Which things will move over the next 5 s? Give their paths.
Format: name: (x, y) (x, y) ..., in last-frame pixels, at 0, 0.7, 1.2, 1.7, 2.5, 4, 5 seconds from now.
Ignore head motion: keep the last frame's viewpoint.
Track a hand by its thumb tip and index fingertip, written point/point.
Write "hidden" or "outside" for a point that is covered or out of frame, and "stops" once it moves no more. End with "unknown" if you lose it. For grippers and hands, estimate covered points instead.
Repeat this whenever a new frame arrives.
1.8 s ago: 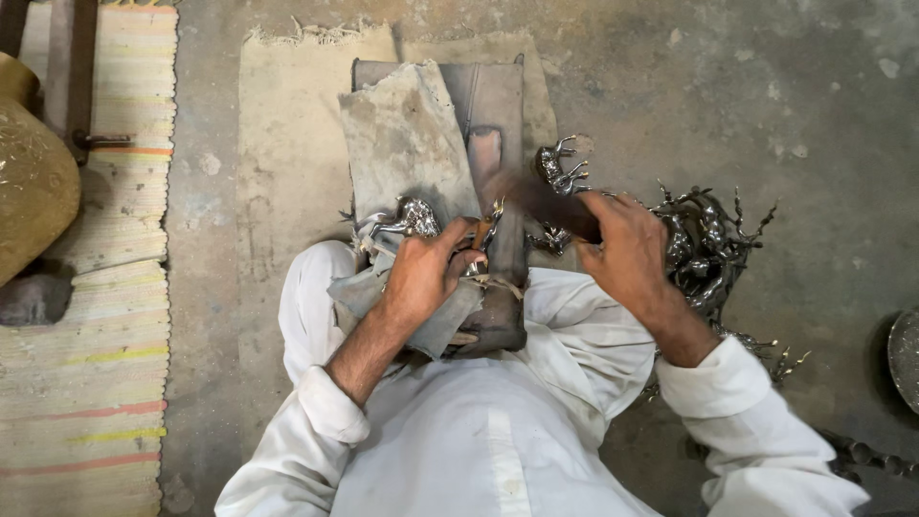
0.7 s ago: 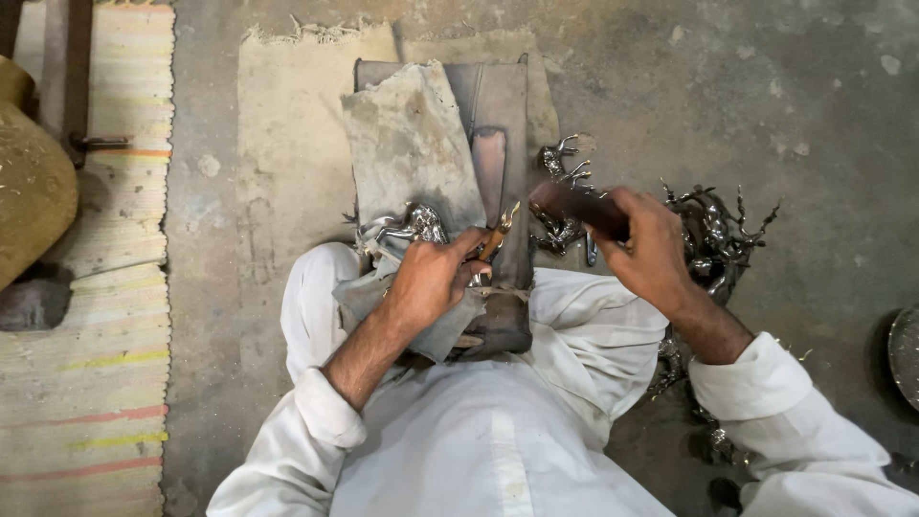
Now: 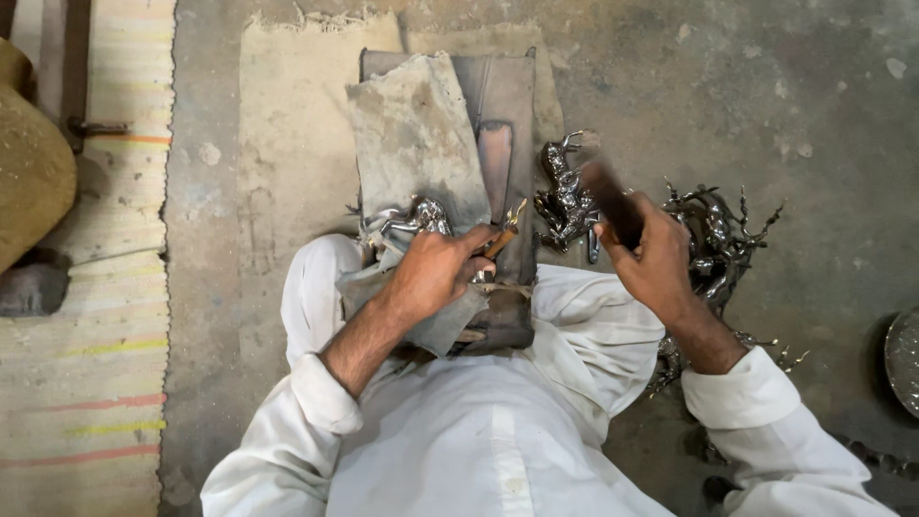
dark wooden striking stick: (623, 220) (609, 240) (590, 259) (593, 214) (615, 215) (626, 220) (603, 242)
small orange-brown chisel: (495, 248) (493, 251) (477, 239) (476, 235) (484, 241) (488, 235) (493, 242)
left hand: (493, 265)/(495, 232) (491, 269)/(498, 233) (475, 259)/(476, 221) (478, 255)/(474, 225) (483, 258)/(486, 226) (485, 254)/(489, 224) (483, 257)/(498, 230)
right hand: (601, 232)/(619, 216) (618, 261)/(612, 225) (563, 274)/(577, 250) (592, 233)/(597, 196) (592, 224)/(610, 206) (596, 228)/(614, 213) (595, 252)/(606, 224)

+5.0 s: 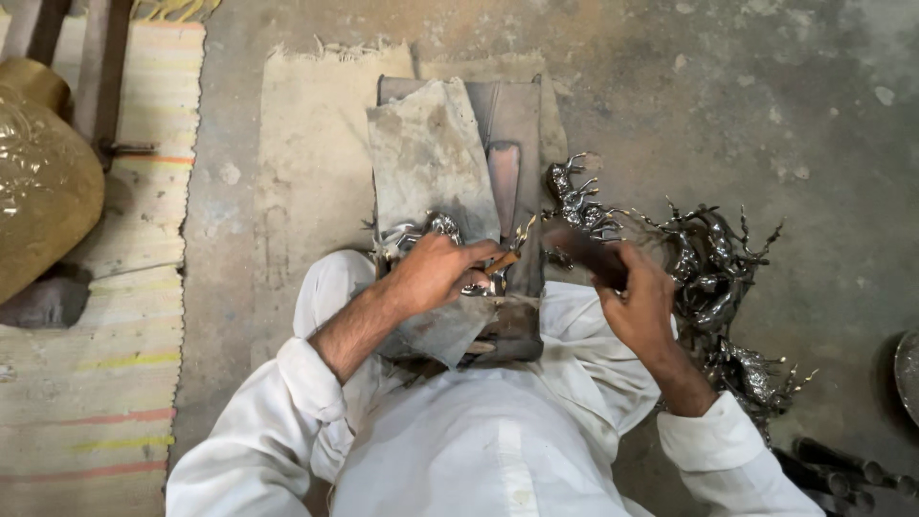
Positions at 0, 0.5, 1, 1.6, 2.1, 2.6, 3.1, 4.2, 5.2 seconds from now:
dark wooden striking stick: (606, 266) (628, 270) (580, 304) (603, 264) (604, 257) (600, 263) (568, 305) (580, 311) (595, 238)
small orange-brown chisel: (497, 266) (504, 267) (467, 232) (496, 253) (495, 254) (500, 252) (469, 236) (476, 240) (495, 254)
left hand: (486, 280)/(502, 253) (490, 282)/(507, 255) (477, 257)/(465, 222) (496, 274)/(493, 242) (497, 275)/(494, 243) (500, 273)/(499, 239) (479, 259)/(469, 224) (483, 263)/(475, 229) (502, 273)/(495, 240)
right hand: (598, 275)/(608, 248) (603, 278)/(622, 253) (556, 330)/(558, 308) (582, 279)/(600, 253) (606, 270)/(605, 236) (605, 279)/(603, 242) (537, 303)/(542, 294) (559, 307)/(549, 296) (600, 253)/(599, 222)

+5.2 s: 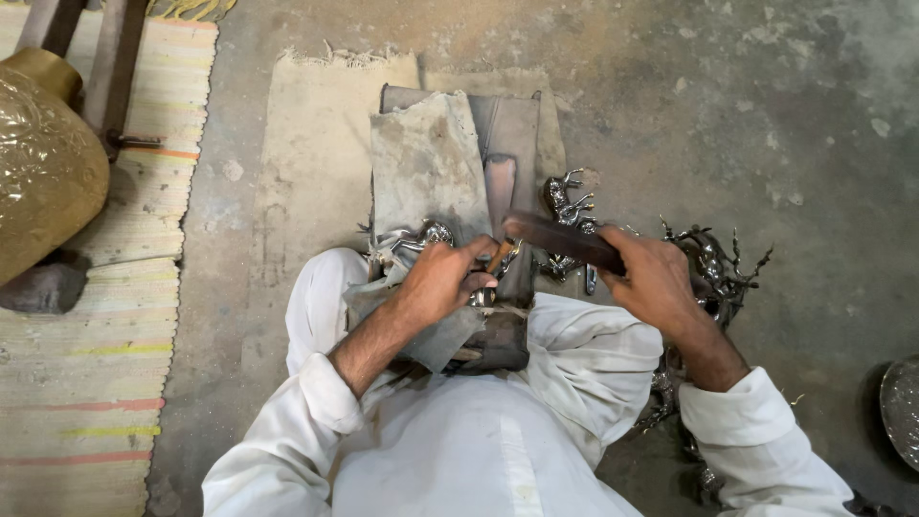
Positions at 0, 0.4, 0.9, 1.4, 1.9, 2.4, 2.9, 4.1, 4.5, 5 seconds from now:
dark wooden striking stick: (595, 251) (598, 250) (619, 240) (621, 238) (599, 253) (611, 241) (607, 242) (597, 265) (600, 270) (599, 278)
right hand: (599, 266)/(600, 235) (603, 268)/(605, 239) (601, 257)/(618, 242) (591, 253)/(603, 246) (596, 265)/(603, 246) (591, 256)/(609, 241) (593, 258)/(608, 243) (597, 278)/(599, 247) (599, 283)/(601, 250) (590, 289)/(603, 269)

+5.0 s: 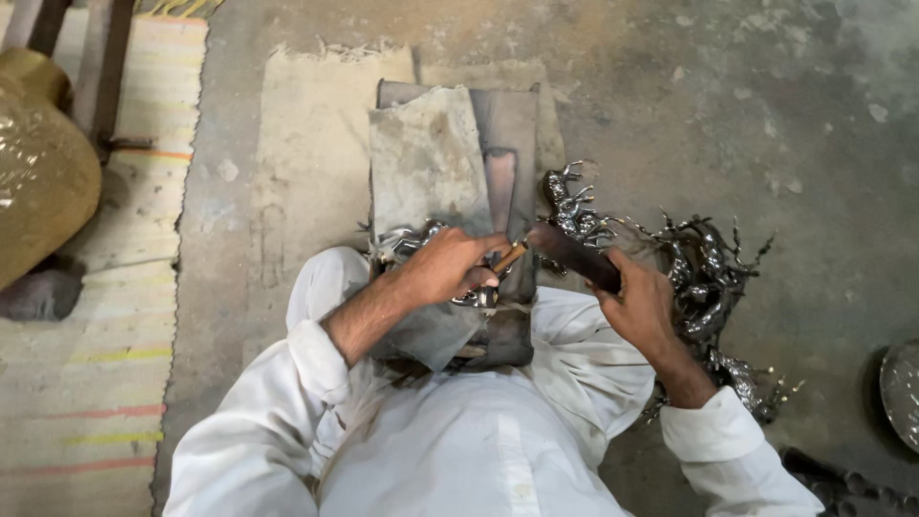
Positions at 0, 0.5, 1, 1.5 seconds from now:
dark wooden striking stick: (597, 270) (595, 265) (615, 252) (590, 277)

